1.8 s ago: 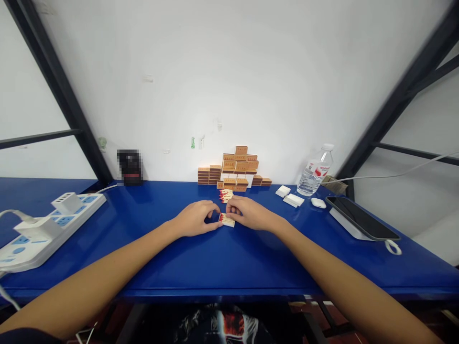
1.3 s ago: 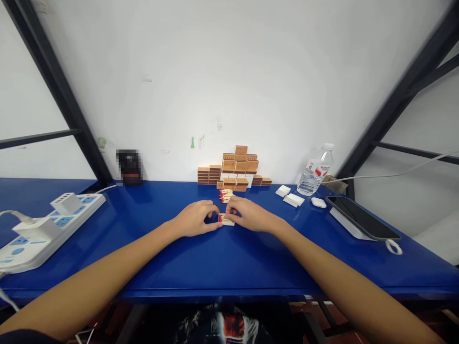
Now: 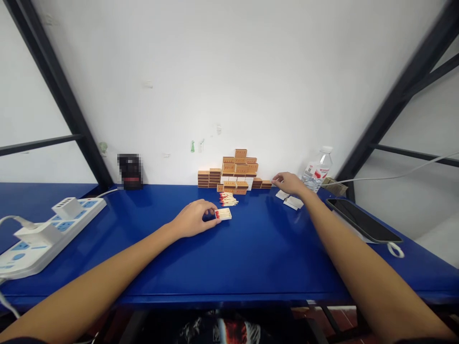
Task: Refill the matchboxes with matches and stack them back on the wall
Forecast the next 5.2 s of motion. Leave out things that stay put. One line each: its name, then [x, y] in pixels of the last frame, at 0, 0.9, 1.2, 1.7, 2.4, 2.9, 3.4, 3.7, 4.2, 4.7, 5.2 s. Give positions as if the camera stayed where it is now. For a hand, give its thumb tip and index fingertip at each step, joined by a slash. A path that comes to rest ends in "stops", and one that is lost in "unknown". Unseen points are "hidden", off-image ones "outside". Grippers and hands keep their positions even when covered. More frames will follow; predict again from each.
white matchbox tray: [223, 214] [219, 203] [219, 202] [220, 202] [217, 196] [217, 196] [216, 202] hidden hidden hidden hidden
orange-brown matchbox sleeve: [267, 183] [242, 188] [233, 198] [233, 198] [230, 191] [229, 193] [220, 202] [215, 187] [204, 170] stops
white matchbox tray: [283, 194] [283, 194] [283, 194] [283, 194] [283, 194] [283, 194] [283, 194] [283, 194] [280, 193] [278, 192] [217, 217]
left hand: [220, 220]/[218, 214] [217, 209]/[215, 203] [216, 210]/[215, 202] [217, 209]/[216, 201] [216, 202]/[214, 194] [217, 202]/[214, 193] [221, 206]/[219, 197] [211, 190]/[209, 184] [202, 172]/[199, 172] [209, 204]/[208, 200] [225, 225]/[221, 219]
right hand: [273, 182]/[275, 182] [245, 185]/[250, 192] [236, 195]/[240, 201] [237, 195]/[242, 201] [235, 188]/[231, 192] [234, 192]/[233, 189] [221, 207]/[214, 194] [229, 200]/[226, 189] [257, 188]/[258, 192] [277, 192]/[279, 194] [219, 207]/[222, 214]

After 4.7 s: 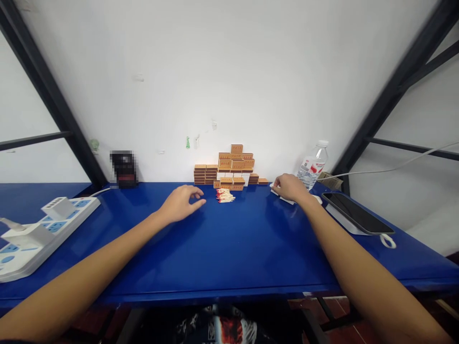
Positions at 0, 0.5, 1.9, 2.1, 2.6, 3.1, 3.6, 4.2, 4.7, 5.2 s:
white matchbox tray: [275, 187] [213, 214] [217, 216] stops
left hand: [205, 201]/[204, 197] [221, 222]/[218, 216] [216, 224]/[216, 217] stops
right hand: [274, 188]/[275, 189] [215, 204]/[218, 211] [228, 203]/[233, 204] [231, 201]/[235, 202] [222, 214]/[224, 216] [230, 218]/[232, 216] [225, 216]/[226, 219] [226, 216]/[226, 221] [222, 216]/[221, 221] [236, 208]/[237, 202]

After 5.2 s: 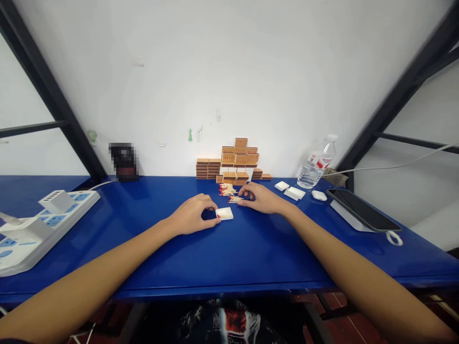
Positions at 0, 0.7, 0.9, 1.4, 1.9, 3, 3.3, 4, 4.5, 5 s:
right hand: [239, 203]/[240, 197] [237, 201]/[240, 203] [237, 201]/[241, 203] [237, 202]/[241, 205] [230, 209]/[232, 213] [232, 211]/[234, 215] [248, 222]/[246, 219] [237, 203]/[240, 206] [236, 203]/[239, 206] [225, 201]/[227, 202]

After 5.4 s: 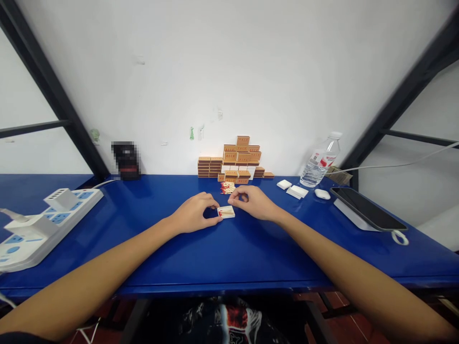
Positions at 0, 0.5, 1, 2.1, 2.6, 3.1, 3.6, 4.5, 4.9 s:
right hand: [230, 200]/[231, 203] [234, 198]/[240, 202] [235, 198]/[242, 202] [237, 204]/[242, 208] [241, 202]/[244, 208] [228, 209]/[230, 210] [233, 208]/[234, 210] [244, 211]/[245, 212] [231, 203]/[233, 206]

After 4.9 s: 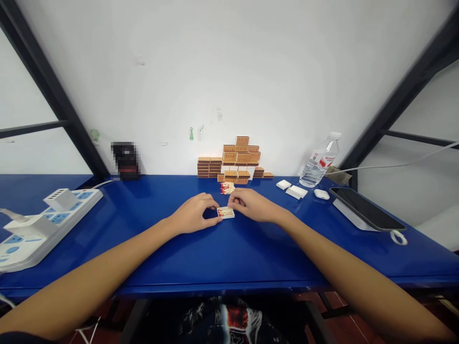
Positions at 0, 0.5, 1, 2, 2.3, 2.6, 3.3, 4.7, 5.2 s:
right hand: [231, 203]/[233, 207] [233, 193]/[236, 195] [237, 194]/[241, 197] [232, 209]/[233, 212] [231, 211]/[232, 211] [232, 210]/[234, 212] [226, 209]/[227, 210] [228, 207]/[229, 211] [231, 208]/[233, 211]

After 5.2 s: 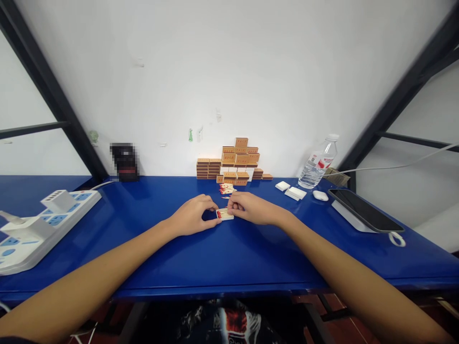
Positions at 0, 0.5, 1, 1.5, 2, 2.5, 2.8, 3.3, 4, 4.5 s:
white matchbox tray: [225, 214] [226, 215] [224, 207] [222, 205] [223, 211] stops
left hand: [221, 220]/[219, 215] [221, 221]/[220, 215] [219, 214]/[218, 208] [217, 211]/[215, 206] [218, 216]/[217, 210] stops
right hand: [230, 210]/[232, 212] [235, 202]/[236, 206] [231, 194]/[231, 195] [232, 195]/[233, 195] [235, 195]/[237, 198] [236, 198]/[237, 200] [238, 198]/[240, 201] [230, 207]/[231, 211] [235, 198]/[236, 200] [228, 208]/[230, 212]

